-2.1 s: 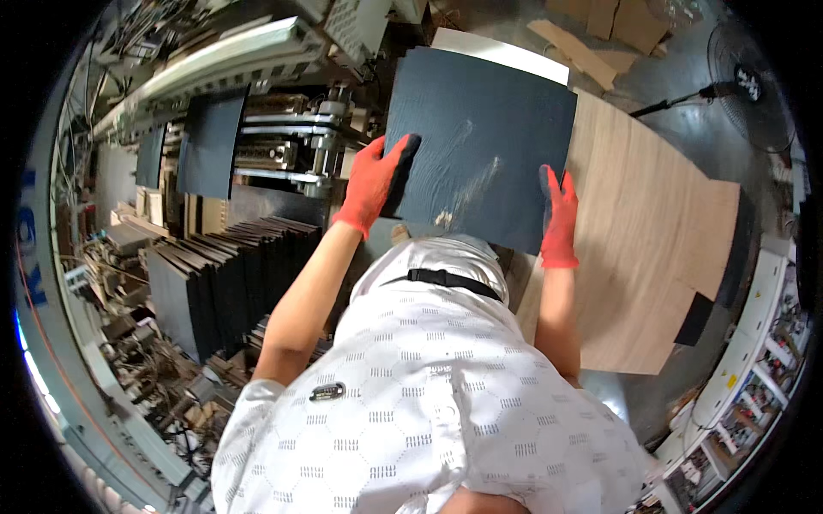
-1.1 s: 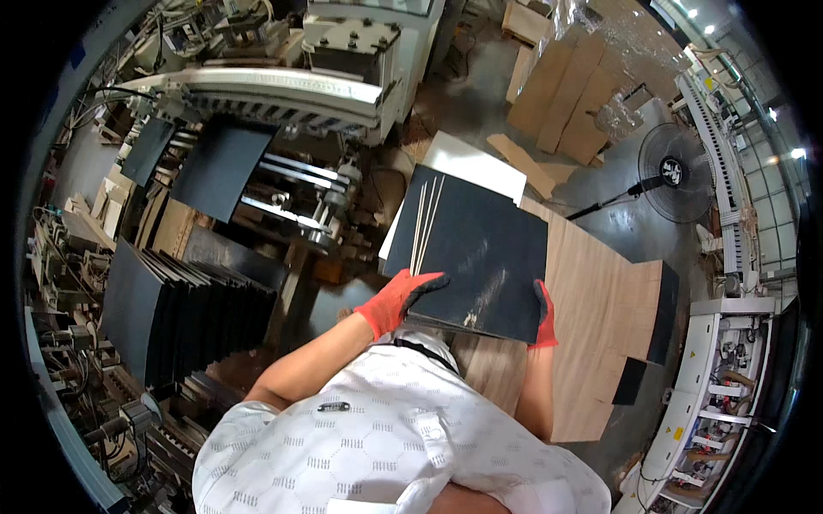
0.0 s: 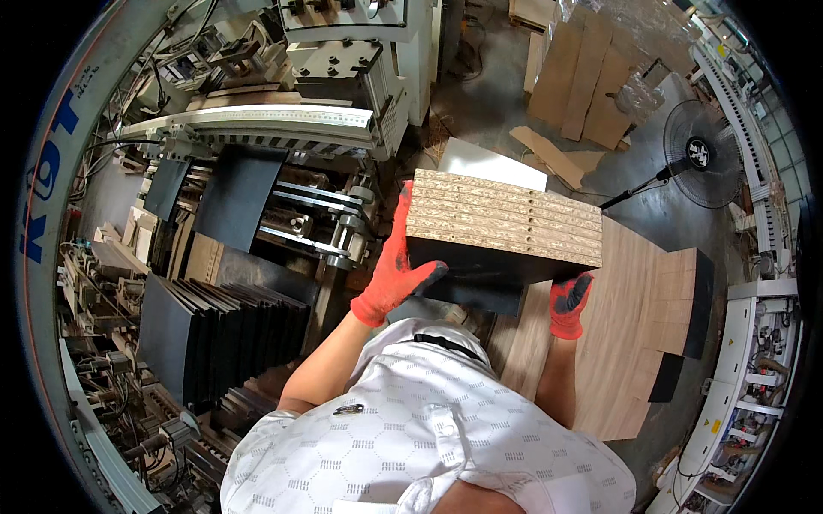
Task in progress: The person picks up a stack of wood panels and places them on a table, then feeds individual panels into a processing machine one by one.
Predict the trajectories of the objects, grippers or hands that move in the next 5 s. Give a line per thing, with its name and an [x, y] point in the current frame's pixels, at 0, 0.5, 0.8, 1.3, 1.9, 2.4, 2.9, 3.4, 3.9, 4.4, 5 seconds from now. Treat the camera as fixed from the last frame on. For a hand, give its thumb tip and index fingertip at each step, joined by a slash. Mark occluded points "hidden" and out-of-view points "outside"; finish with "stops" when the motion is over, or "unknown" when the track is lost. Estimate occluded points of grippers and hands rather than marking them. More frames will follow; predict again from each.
thick stack of black wood panels: [502, 234] [497, 239] [492, 235] [492, 236] [456, 236] [445, 240] [470, 256] [465, 417] [456, 490] outside outside
left hand: [442, 266]/[406, 189] [433, 266]/[401, 190] [432, 260]/[400, 185] [421, 244]/[394, 181] [340, 251]/[354, 242] [366, 255]/[369, 246] [394, 251]/[393, 216] [442, 321]/[460, 307] [478, 408]/[491, 411] outside outside
right hand: [567, 289]/[577, 267] [551, 299]/[577, 288] [544, 297]/[567, 281] [544, 281]/[566, 253] [550, 282]/[549, 234] [526, 272]/[516, 249] [505, 329]/[529, 320] [439, 483]/[459, 473] outside outside outside

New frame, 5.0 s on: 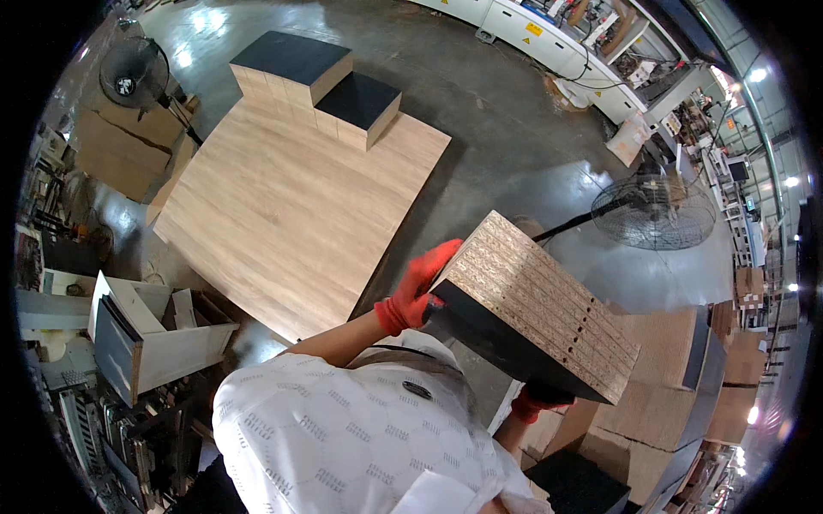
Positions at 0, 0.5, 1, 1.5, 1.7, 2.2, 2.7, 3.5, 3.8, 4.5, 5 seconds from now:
thick stack of black wood panels: [530, 315] [534, 190] [500, 116] [456, 87] [441, 88] [432, 103] [425, 113] [379, 107] [378, 108] [364, 103] [363, 102]
left hand: [441, 300]/[458, 250] [480, 188]/[464, 152] [477, 132]/[439, 119] [442, 54]/[420, 81] [413, 54]/[403, 74] [396, 90]/[398, 110] [424, 131]/[422, 138] [418, 128]/[397, 151] [393, 145]/[364, 143] [379, 139]/[360, 136] [366, 137]/[353, 136]
right hand: [574, 393]/[577, 367] [582, 237]/[577, 229] [556, 144]/[552, 139] [501, 75]/[490, 77] [469, 65]/[458, 75] [440, 71]/[435, 86] [412, 84]/[404, 89] [406, 68]/[401, 63] [439, 106]/[430, 104] [411, 100]/[402, 90] [418, 93]/[405, 87]

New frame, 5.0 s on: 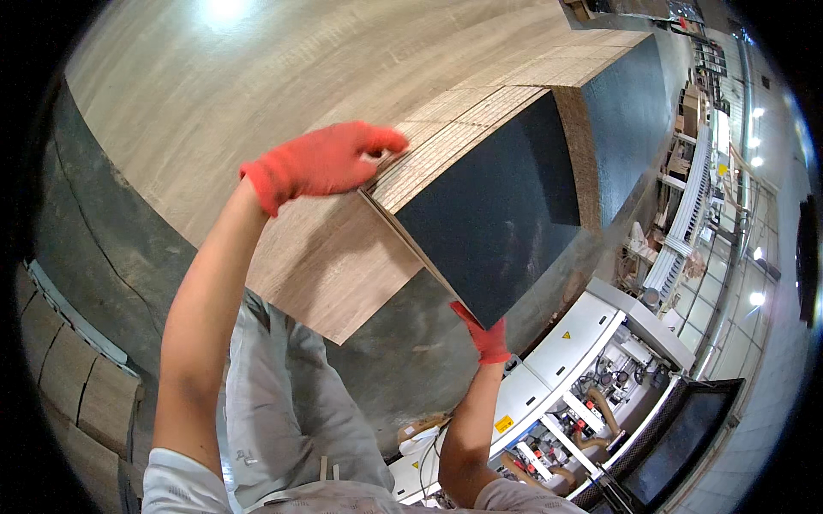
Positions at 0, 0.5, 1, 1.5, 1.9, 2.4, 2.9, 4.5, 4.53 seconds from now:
thick stack of black wood panels: [481, 206] [483, 205] [489, 207] [503, 204] [511, 214] [493, 202] [475, 187] [510, 206] [510, 206]
left hand: [381, 182]/[399, 151] [473, 146]/[478, 131] [468, 140]/[483, 118] [483, 153]/[450, 144] [460, 136]/[425, 137] [430, 122]/[402, 112] [413, 111]/[397, 65] [133, 345]/[140, 344] [133, 345]/[141, 344]
right hand: [459, 309]/[479, 287] [557, 265]/[538, 242] [556, 263]/[534, 244] [550, 257]/[537, 239] [525, 248]/[508, 237] [513, 227]/[492, 228] [494, 199]/[477, 204] [293, 306]/[299, 303] [291, 302]/[296, 300]

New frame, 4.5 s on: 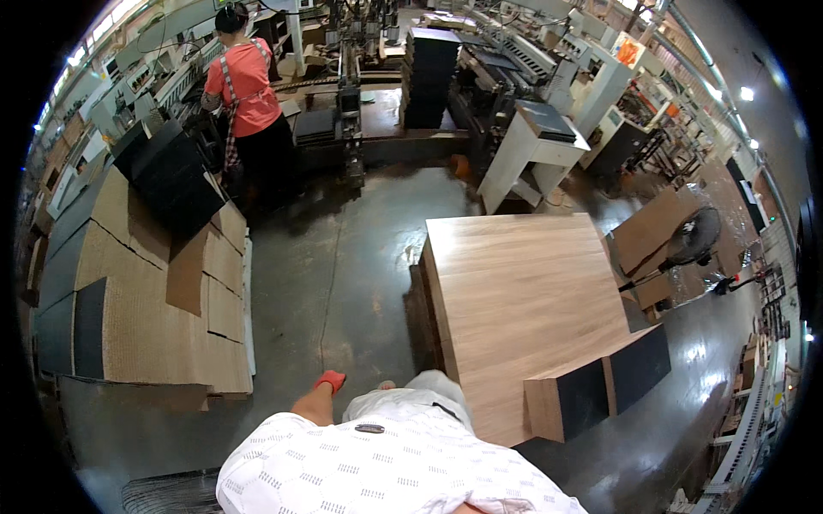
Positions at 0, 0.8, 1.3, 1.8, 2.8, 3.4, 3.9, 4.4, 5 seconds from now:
thin stack of black wood panels: [547, 121] [547, 121] [547, 121] [547, 121] [546, 119] [533, 115] [561, 98] [557, 108] [558, 104]
left hand: [343, 379]/[339, 385] [346, 303]/[344, 306] [345, 322]/[344, 331] [338, 154]/[338, 161] [513, 111]/[514, 118] [519, 111]/[518, 117] [543, 101]/[547, 105] [536, 104]/[540, 103] [537, 98]/[542, 95]
right hand: [462, 429]/[463, 431] [468, 286]/[467, 289] [441, 253]/[441, 258] [459, 214]/[455, 220] [546, 157]/[541, 161] [524, 153]/[529, 165] [558, 125]/[572, 135] [547, 141]/[558, 148] [554, 146]/[562, 156]

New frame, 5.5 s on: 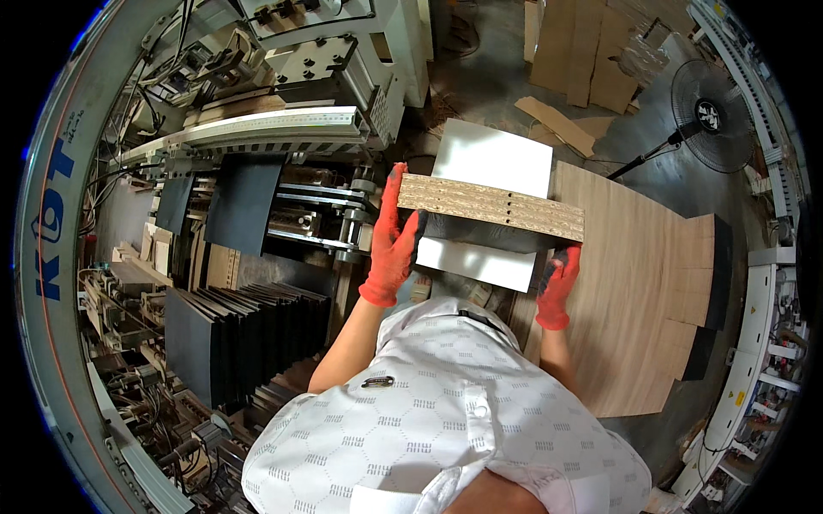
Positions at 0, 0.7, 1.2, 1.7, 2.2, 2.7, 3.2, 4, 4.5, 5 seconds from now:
right hand: [551, 254]/[560, 238] [537, 252]/[570, 219] [543, 252]/[583, 217] [540, 252]/[580, 218] [613, 236]/[599, 204] [602, 190]/[571, 163] [584, 194]/[558, 171] [582, 197]/[555, 177] [591, 180]/[563, 162] [583, 178]/[557, 160]

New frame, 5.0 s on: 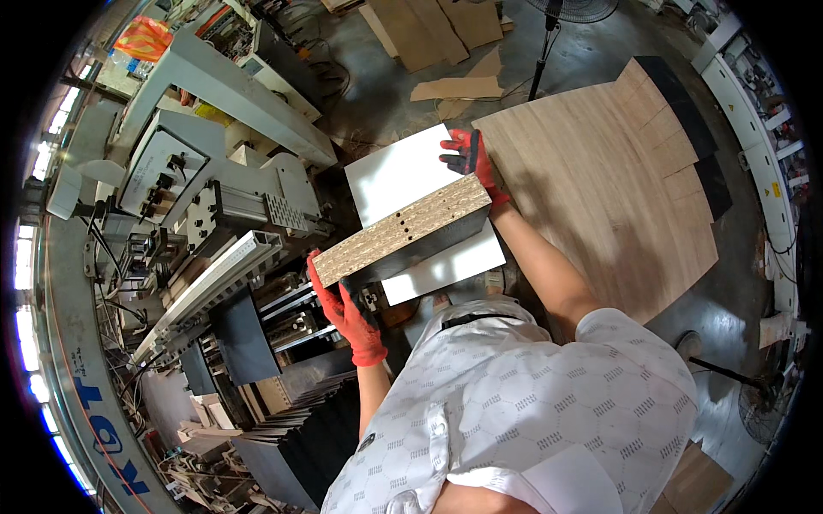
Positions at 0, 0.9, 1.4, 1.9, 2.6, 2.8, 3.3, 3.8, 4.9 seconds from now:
thin stack of black wood panels: [404, 236] [410, 235] [424, 228] [435, 215] [503, 298] [530, 329] [612, 427] [639, 451] [736, 362]
left hand: [340, 277]/[315, 257] [343, 277]/[314, 256] [364, 274]/[358, 262] [368, 271]/[361, 249] [445, 290]/[443, 295] [486, 303]/[477, 309] [596, 410]/[599, 396] [641, 419]/[644, 399] [741, 340]/[737, 319]
right hand: [477, 132]/[449, 134] [504, 176]/[481, 167] [506, 202]/[497, 195] [512, 186]/[503, 171] [558, 323]/[571, 315] [579, 368]/[580, 350] [609, 454]/[620, 438] [635, 488]/[652, 466] [732, 390]/[735, 375]

